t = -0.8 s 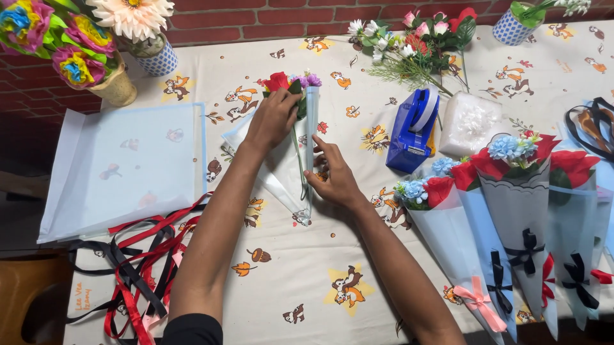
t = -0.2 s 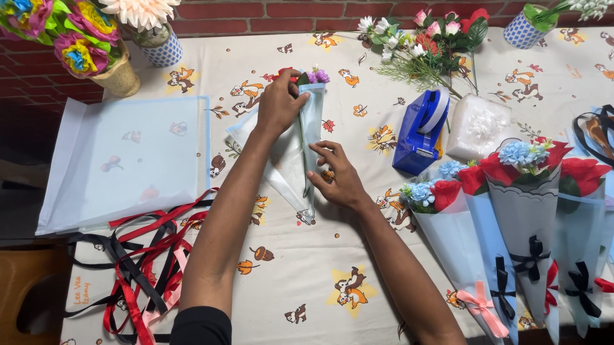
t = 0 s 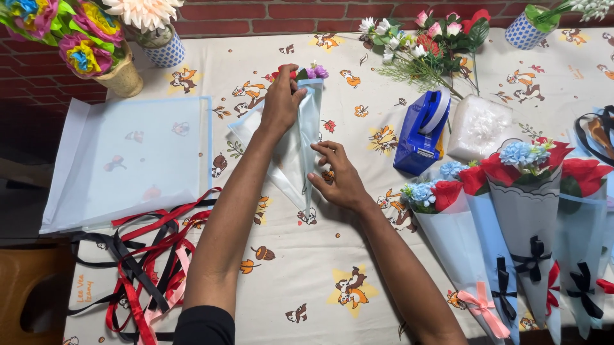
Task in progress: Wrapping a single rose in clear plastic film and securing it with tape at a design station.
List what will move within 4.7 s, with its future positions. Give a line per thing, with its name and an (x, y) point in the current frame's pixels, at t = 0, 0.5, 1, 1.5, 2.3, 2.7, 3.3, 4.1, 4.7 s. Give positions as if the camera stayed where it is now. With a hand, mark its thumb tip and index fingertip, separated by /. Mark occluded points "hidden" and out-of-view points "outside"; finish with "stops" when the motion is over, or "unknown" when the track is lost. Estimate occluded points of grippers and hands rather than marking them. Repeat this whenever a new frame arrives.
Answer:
light blue translucent wrapping sheet: (297, 151) (303, 140) (290, 144) (288, 140) (286, 144) (285, 143) (283, 143) (281, 142) (288, 142)
left hand: (302, 90)/(295, 69) (300, 120)/(297, 115) (307, 205)/(302, 194) (301, 205)/(297, 193) (304, 211)/(301, 204) (304, 213)/(305, 204) (303, 214)/(306, 201) (301, 212)/(303, 202) (300, 212)/(300, 193)
right hand: (309, 176)/(311, 146) (303, 181)/(307, 148) (302, 183)/(306, 151) (299, 184)/(302, 151) (299, 185)/(300, 153) (299, 185)/(298, 154) (306, 171)/(311, 147) (298, 177)/(302, 168) (296, 177)/(300, 165)

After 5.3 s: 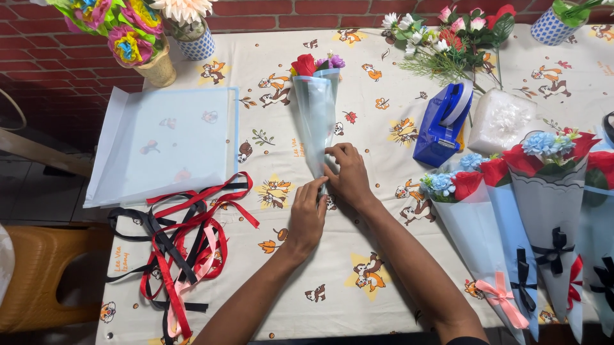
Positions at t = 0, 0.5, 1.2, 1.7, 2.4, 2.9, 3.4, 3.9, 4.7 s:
left hand: (324, 196)/(327, 177) (322, 201)/(332, 176) (324, 208)/(331, 184) (331, 205)/(340, 191) (324, 195)/(312, 183) (326, 199)/(313, 177) (325, 191)/(309, 176) (326, 194)/(323, 191) (326, 198)/(325, 200)
right hand: (325, 165)/(325, 154) (324, 164)/(326, 153) (324, 156)/(327, 157) (327, 161)/(334, 144) (329, 162)/(340, 137) (331, 163)/(343, 136) (323, 161)/(342, 137) (320, 163)/(336, 139) (316, 164)/(329, 143)

